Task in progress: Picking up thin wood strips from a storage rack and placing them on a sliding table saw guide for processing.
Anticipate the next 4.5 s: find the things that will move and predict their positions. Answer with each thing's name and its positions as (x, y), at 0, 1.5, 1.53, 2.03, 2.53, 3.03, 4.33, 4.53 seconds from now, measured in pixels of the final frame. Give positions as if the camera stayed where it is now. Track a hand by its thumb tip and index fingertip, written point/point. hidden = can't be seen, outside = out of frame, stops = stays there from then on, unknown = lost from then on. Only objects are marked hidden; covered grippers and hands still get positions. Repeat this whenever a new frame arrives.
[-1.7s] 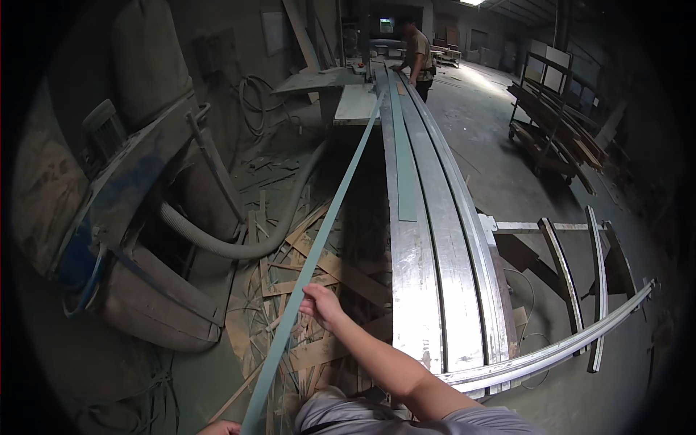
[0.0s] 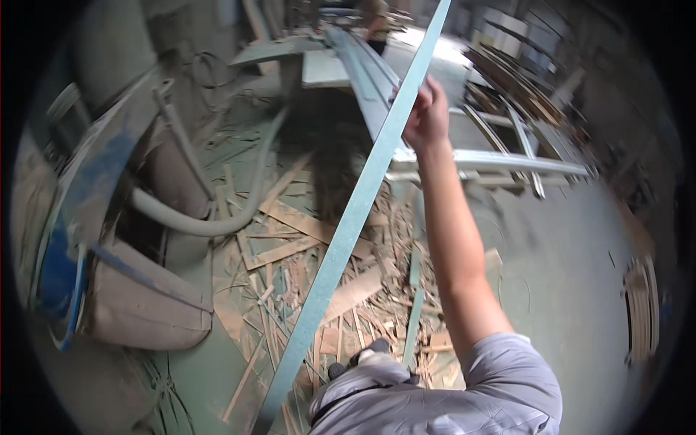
long narrow teal strip: (361, 201) (579, 265) (581, 266) (606, 247) (614, 219) (604, 192) (573, 126) (568, 119)
left hand: outside (488, 238)/(487, 241) (487, 239)/(486, 242) (562, 198)/(558, 199) (562, 196)/(560, 198) (591, 172)/(590, 175) (573, 124)/(574, 126) (570, 118)/(570, 120)
right hand: (436, 79)/(409, 81) (639, 292)/(636, 295) (638, 290)/(635, 293) (640, 273)/(638, 275) (641, 250)/(640, 251) (632, 230)/(632, 230) (594, 158)/(592, 157) (590, 153)/(588, 153)

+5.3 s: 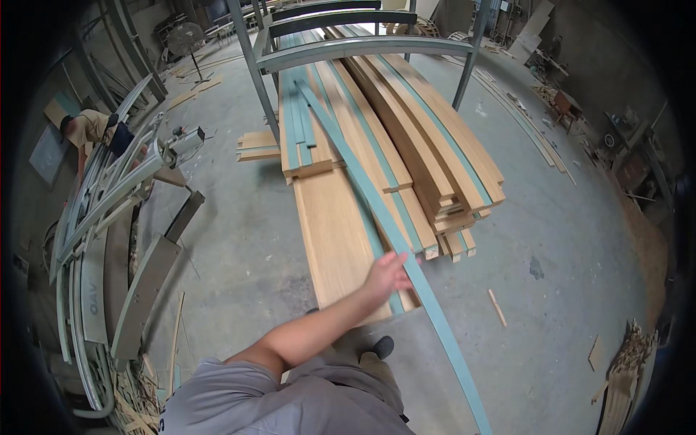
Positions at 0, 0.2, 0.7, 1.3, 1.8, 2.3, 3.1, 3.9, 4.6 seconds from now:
long narrow teal strip: (391, 231) (356, 197) (310, 181) (301, 157) (301, 168) (303, 174) (306, 162) (284, 116) (300, 133)
left hand: (401, 253)/(409, 254) (348, 216)/(355, 217) (305, 232)/(312, 238) (275, 170)/(284, 177) (283, 185)/(291, 189) (281, 201)/(291, 208) (290, 172)/(294, 174) (205, 361)/(208, 366) (225, 372)/(227, 373)
right hand: outside/(487, 433) (452, 412)/(447, 401) (283, 304)/(288, 297) (291, 314)/(309, 300) (263, 290)/(274, 266) (292, 312)/(307, 300) (296, 279)/(298, 261) (259, 183)/(264, 164) (247, 288)/(243, 271)

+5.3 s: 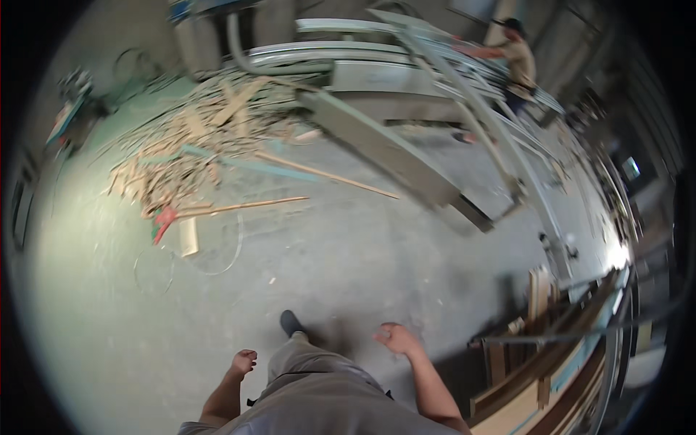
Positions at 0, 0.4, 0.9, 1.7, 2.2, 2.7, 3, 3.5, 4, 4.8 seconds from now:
left hand: (256, 354)/(257, 355) (202, 316)/(205, 318) (189, 195)/(191, 200) (168, 104)/(170, 105) (228, 46)/(230, 47) (218, 46)/(217, 49) (248, 34)/(247, 36) (259, 29)/(259, 30) (261, 31)/(261, 33) (294, 21)/(294, 24)
right hand: (375, 336)/(380, 329) (318, 285)/(322, 285) (295, 185)/(295, 185) (233, 59)/(234, 63) (256, 21)/(257, 23) (269, 16)/(269, 18) (268, 13)/(268, 16) (265, 15)/(266, 18) (273, 18)/(273, 21) (337, 4)/(339, 5)

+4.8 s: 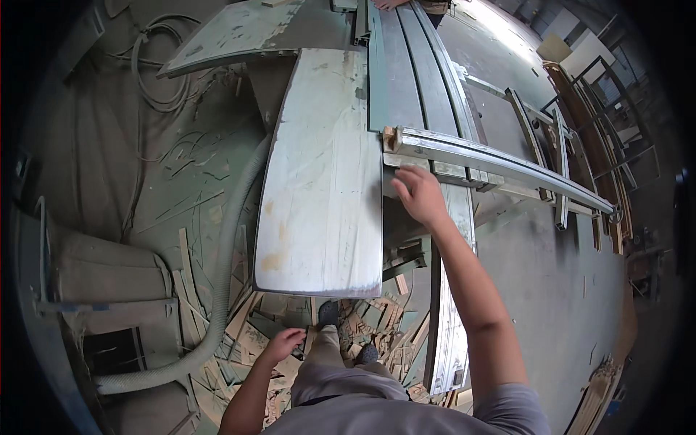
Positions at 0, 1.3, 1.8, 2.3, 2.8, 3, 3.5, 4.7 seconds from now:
wider teal wood strip: (377, 65) (377, 67) (392, 78) (397, 87) (405, 100) (406, 104) (409, 152) (426, 240)
left hand: (300, 336)/(303, 333) (308, 312)/(310, 320) (360, 275)/(362, 284) (368, 294)/(370, 301) (369, 311)/(373, 313) (366, 304)/(373, 304) (363, 320)/(375, 322) (386, 370)/(388, 367)
right hand: (398, 184)/(401, 177) (373, 157)/(384, 146) (382, 181)/(390, 166) (383, 205)/(391, 186) (386, 241)/(393, 220) (386, 252)/(393, 230) (383, 309)/(388, 284) (387, 399)/(394, 383)

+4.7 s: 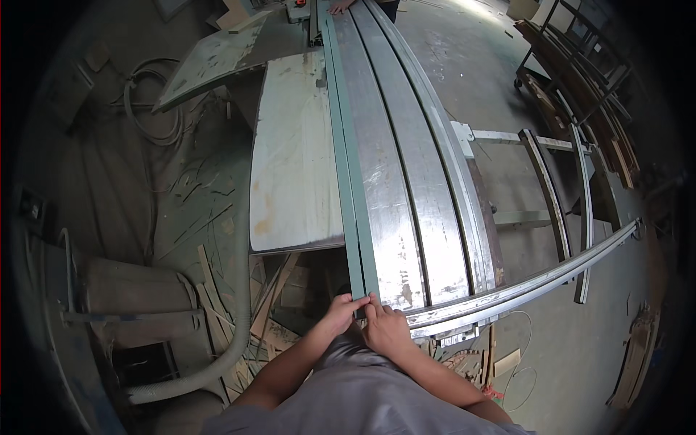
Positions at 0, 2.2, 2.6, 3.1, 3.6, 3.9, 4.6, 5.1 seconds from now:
wider teal wood strip: (344, 147) (367, 375) (377, 403) outside outside outside outside outside
left hand: (367, 299)/(371, 297) outside outside outside outside outside outside outside
right hand: (370, 326)/(373, 307) outside outside outside outside outside outside outside

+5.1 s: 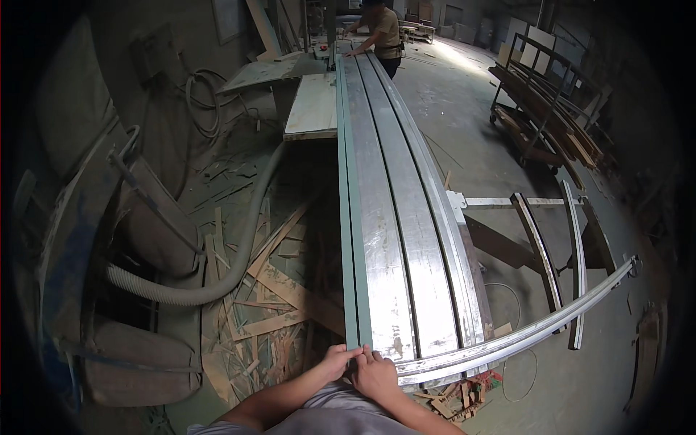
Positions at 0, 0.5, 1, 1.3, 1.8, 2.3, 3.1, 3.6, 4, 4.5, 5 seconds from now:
wider teal wood strip: (348, 187) (344, 202) (346, 226) (348, 244) (344, 268) (343, 298) (354, 333) (362, 362) (368, 393) (369, 424) outside
left hand: (360, 349)/(363, 349) (359, 364)/(361, 364) (362, 388)/(363, 387) (362, 401)/(365, 399) (362, 419)/(363, 417) outside/(364, 434) outside outside outside outside outside
right hand: (358, 372)/(365, 354) (356, 389)/(363, 370) (359, 414)/(366, 396) (360, 426)/(367, 408) outside/(365, 428) outside outside outside outside outside outside

